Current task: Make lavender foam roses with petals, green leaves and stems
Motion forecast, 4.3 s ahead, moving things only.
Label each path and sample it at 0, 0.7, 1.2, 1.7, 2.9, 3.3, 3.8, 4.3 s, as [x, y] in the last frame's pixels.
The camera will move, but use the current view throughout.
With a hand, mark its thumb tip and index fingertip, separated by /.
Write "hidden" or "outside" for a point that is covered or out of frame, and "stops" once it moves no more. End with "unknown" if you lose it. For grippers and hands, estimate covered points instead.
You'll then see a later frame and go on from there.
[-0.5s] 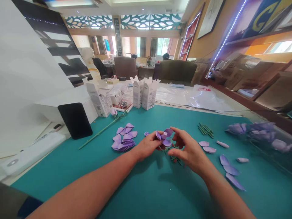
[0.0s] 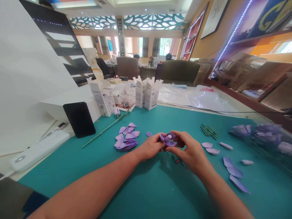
left hand: [169, 143]/[171, 140] [169, 144]/[172, 141] [168, 146]/[170, 146] [168, 145]/[172, 144] [169, 144]/[173, 140] [169, 144]/[173, 141] [168, 144]/[174, 141] [169, 145]/[174, 147]
right hand: [167, 147]/[169, 134] [168, 145]/[170, 134] [163, 149]/[160, 137] [165, 148]/[162, 136] [178, 138]/[172, 135] [175, 142]/[169, 139] stops

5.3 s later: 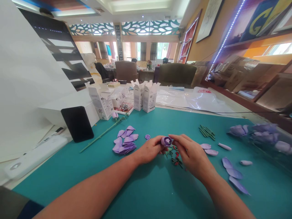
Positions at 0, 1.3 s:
partly assembled lavender foam rose: [167, 141] [161, 133]
left hand: [168, 144]/[171, 145] [162, 139]/[164, 139]
right hand: [176, 142]/[168, 138] [210, 137]/[205, 135]

